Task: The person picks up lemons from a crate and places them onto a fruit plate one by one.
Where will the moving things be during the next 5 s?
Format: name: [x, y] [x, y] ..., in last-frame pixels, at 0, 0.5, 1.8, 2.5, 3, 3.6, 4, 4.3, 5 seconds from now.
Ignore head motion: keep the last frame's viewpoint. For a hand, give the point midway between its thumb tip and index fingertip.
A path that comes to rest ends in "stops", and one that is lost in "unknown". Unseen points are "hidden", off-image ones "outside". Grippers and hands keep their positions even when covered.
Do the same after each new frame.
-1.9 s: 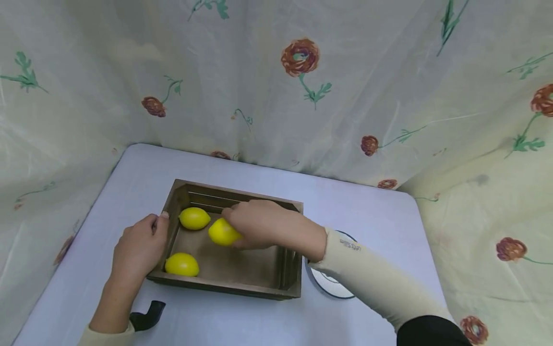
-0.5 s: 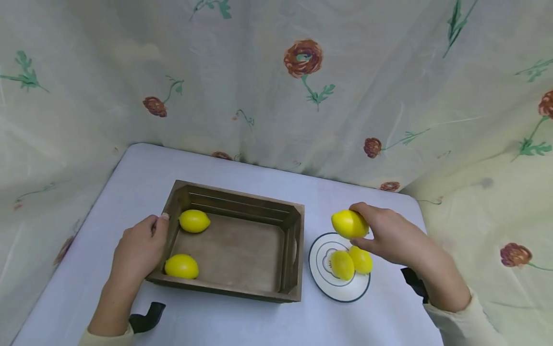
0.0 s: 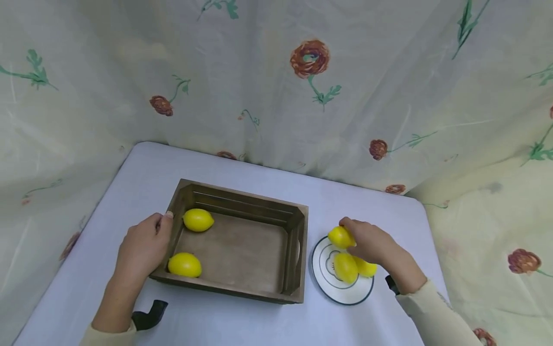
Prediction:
right hand: [344, 235] [341, 238] [343, 234] [305, 221] [251, 232] [220, 241] [202, 250] [201, 254] [196, 259]

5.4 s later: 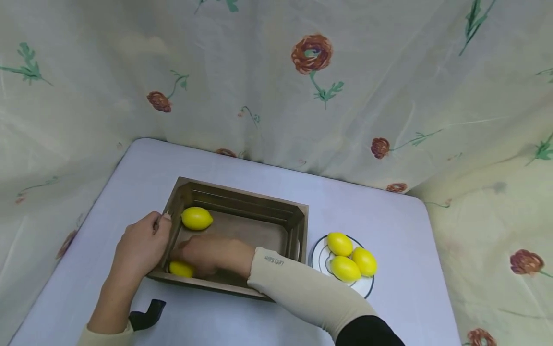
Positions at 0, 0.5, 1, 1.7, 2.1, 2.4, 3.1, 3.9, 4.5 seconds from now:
yellow lemon: [181, 267] [184, 266] [187, 263] [188, 244] [190, 239] [204, 240] [246, 250] [348, 273] [371, 293]
right hand: [196, 261] [202, 259] [205, 257] [204, 238] [205, 236] [214, 234] [250, 245] [346, 261] [368, 279]

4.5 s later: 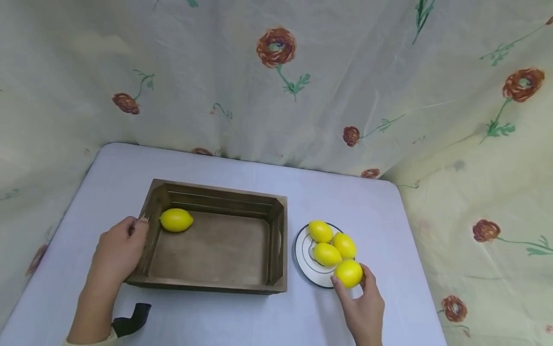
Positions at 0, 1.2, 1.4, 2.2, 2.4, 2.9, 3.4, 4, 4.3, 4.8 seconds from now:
yellow lemon: [348, 274] [341, 271] [341, 270] stops
right hand: [348, 263] [345, 263] [345, 263] [354, 246] [356, 233] [305, 213] [220, 226] [185, 220] [184, 218] [188, 217]

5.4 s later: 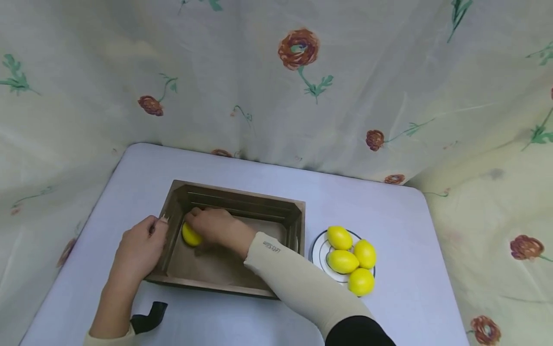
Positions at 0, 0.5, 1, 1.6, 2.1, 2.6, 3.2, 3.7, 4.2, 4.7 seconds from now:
yellow lemon: [193, 234] [195, 237] [194, 237] [196, 237] [220, 244] [271, 255] [331, 249] [327, 255] [324, 263] [323, 268]
right hand: [205, 231] [206, 236] [206, 237] [209, 234] [231, 243] [273, 250] [329, 246] [327, 250] [325, 258] [327, 262]

